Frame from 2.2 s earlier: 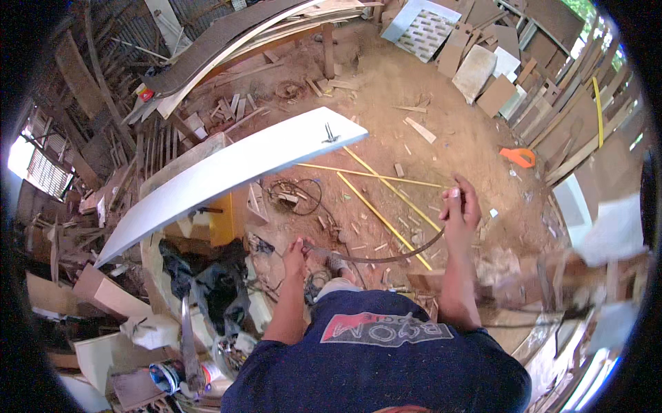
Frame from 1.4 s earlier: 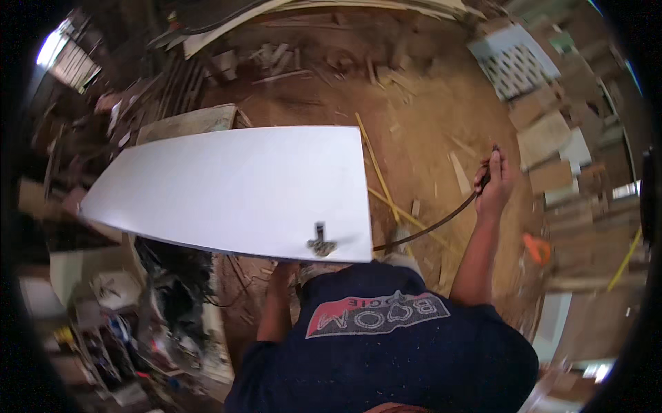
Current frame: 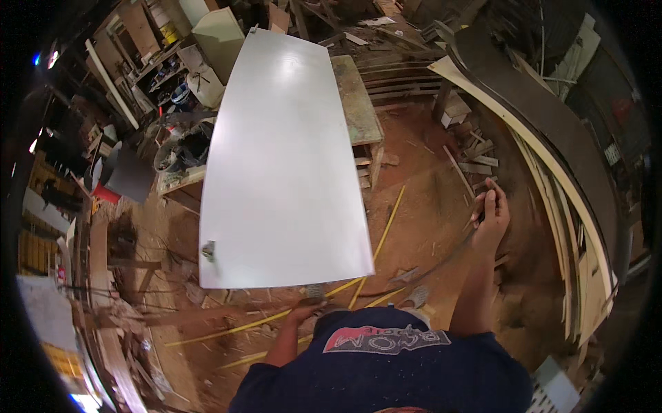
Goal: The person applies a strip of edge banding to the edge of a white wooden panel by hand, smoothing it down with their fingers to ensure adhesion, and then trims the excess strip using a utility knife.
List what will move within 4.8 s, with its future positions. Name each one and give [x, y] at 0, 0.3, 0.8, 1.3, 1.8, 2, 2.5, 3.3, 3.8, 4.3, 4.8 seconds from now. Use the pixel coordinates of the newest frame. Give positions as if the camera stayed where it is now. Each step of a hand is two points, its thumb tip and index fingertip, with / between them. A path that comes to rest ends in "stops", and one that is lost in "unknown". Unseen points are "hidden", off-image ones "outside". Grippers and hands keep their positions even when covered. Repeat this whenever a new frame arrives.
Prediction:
brown edge banding strip: [414, 280] [474, 251] [484, 194] [455, 104] [414, 82] [410, 85] [407, 95] [407, 114] stops
left hand: [326, 302]/[328, 304] [374, 286]/[369, 294] [435, 192]/[431, 192] [450, 105]/[445, 103] [405, 85]/[399, 86] [404, 89]/[399, 90] [399, 101]/[392, 102] [391, 122]/[385, 122] [392, 122]/[386, 123] stops
right hand: [493, 191]/[489, 180] [528, 193]/[525, 184] [487, 164]/[484, 151] [454, 109]/[448, 95] [426, 81]/[414, 76] [422, 85]/[409, 82] [419, 93]/[406, 90] [426, 111]/[414, 108] stops

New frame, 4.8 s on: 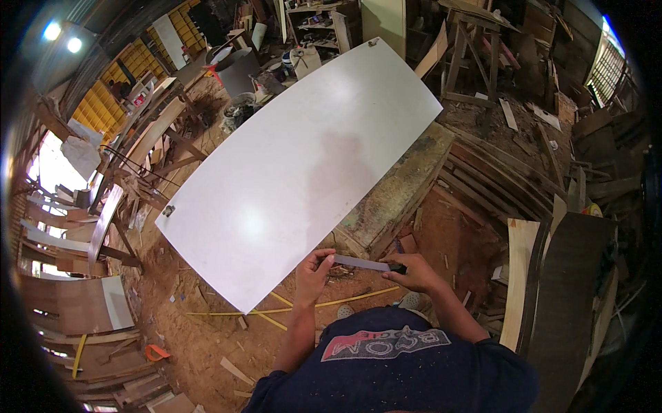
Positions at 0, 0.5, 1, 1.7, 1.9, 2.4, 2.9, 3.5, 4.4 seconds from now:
brown edge banding strip: [362, 263] [365, 259] [440, 226] [467, 130] [476, 101] [468, 68] [451, 33] [426, 45] [401, 76]
left hand: [332, 257]/[333, 252] [336, 253]/[337, 246] [414, 210]/[412, 200] [452, 116]/[450, 111] [467, 94]/[465, 89] [463, 64]/[458, 61] [470, 61]/[459, 58] [443, 72]/[443, 78] [439, 107]/[435, 111]
right hand: [383, 277]/[383, 261] [388, 275]/[388, 261] [455, 249]/[455, 236] [480, 149]/[479, 143] [485, 112]/[483, 109] [478, 76]/[474, 72] [458, 35]/[453, 36] [408, 18]/[401, 18] [376, 48]/[372, 50]

